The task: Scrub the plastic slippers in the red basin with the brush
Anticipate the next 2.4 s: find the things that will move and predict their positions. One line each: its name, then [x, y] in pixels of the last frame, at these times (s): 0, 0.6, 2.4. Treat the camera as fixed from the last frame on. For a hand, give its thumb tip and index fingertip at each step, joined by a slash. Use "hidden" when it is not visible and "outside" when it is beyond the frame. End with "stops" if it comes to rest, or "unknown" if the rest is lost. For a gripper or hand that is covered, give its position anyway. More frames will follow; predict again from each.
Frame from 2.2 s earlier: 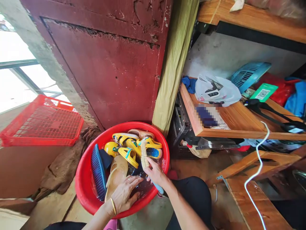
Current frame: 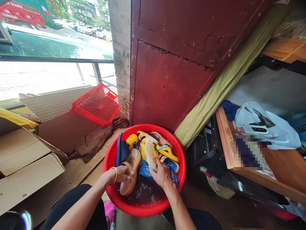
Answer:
scrub brush with light blue handle: [153, 160] [146, 157] hidden
blue plastic slipper: [149, 171] [168, 149] [148, 148]
beige plastic sandal: [131, 171] [133, 177] [129, 186]
left hand: [131, 182]/[127, 181] [133, 168]/[129, 172] [143, 160]/[148, 158]
right hand: [151, 169]/[152, 158] [160, 162]/[154, 151] unknown

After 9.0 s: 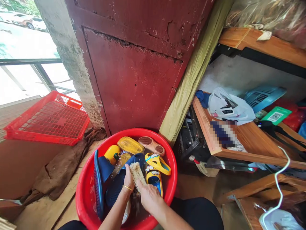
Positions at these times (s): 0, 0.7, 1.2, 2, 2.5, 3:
scrub brush with light blue handle: [139, 179] [151, 181] [146, 173] [138, 171] [144, 162] [146, 167]
right hand: [144, 189]/[138, 176] [150, 180]/[148, 171] [152, 186]/[147, 173] [147, 180]/[138, 173] [147, 169]/[142, 165] [152, 177]/[146, 168]

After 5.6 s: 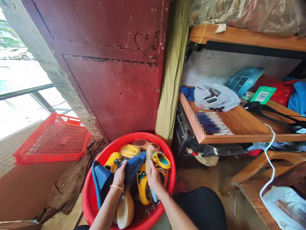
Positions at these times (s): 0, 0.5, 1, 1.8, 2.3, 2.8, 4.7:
scrub brush with light blue handle: [150, 164] [163, 156] [150, 167] [151, 179] [149, 176] [146, 172] [149, 174]
blue plastic slipper: [130, 168] [133, 160] [125, 166] [123, 169] [126, 173] hidden [127, 169]
left hand: [129, 160]/[132, 162] [141, 164]/[141, 167] [132, 175]/[129, 174] [129, 180]/[129, 182] [135, 180]/[136, 177] unknown
right hand: [149, 167]/[149, 160] [162, 159]/[163, 154] [151, 175]/[150, 165] [158, 191]/[152, 180] unknown

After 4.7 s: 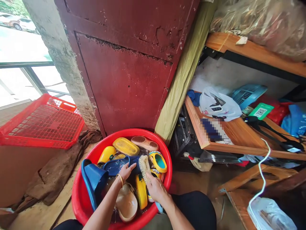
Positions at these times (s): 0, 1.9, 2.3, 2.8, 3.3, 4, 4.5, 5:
scrub brush with light blue handle: [146, 172] [146, 177] [148, 171] [139, 169] [134, 171] [146, 181] [139, 171] hidden
blue plastic slipper: [123, 165] [127, 148] stops
blue plastic slipper: [93, 181] [101, 188] [118, 185] [123, 183] [126, 185] [121, 182] [126, 180] [124, 182]
left hand: [138, 160]/[138, 164] [98, 181]/[91, 166] [120, 175]/[122, 166] [125, 176]/[125, 173] [127, 176]/[128, 172] [124, 172]/[123, 168] [128, 170]/[130, 173] [131, 168]/[133, 170]
right hand: [151, 182]/[148, 172] [148, 187]/[143, 184] [150, 181]/[147, 172] [143, 176]/[137, 171] [138, 180]/[132, 172] [150, 190]/[145, 180] [139, 185]/[138, 170] unknown

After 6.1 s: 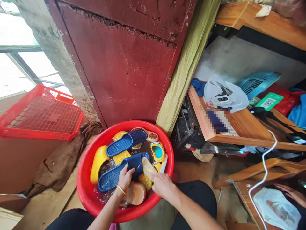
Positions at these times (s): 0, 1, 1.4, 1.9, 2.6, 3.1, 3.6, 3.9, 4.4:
scrub brush with light blue handle: [151, 171] [133, 177] [156, 166] [151, 163] [165, 158] [144, 173] [149, 162] [155, 161] [140, 167]
blue plastic slipper: [123, 172] [125, 172] [126, 172] [125, 171] [130, 169] [127, 172] [127, 173] [127, 164] [131, 169]
right hand: [155, 183]/[149, 173] [148, 185]/[139, 180] [163, 174]/[155, 171] [163, 169]/[152, 167] [169, 171]/[160, 163] [150, 182]/[143, 177] [151, 170]/[147, 161] [156, 168]/[153, 157] [147, 175]/[139, 171]

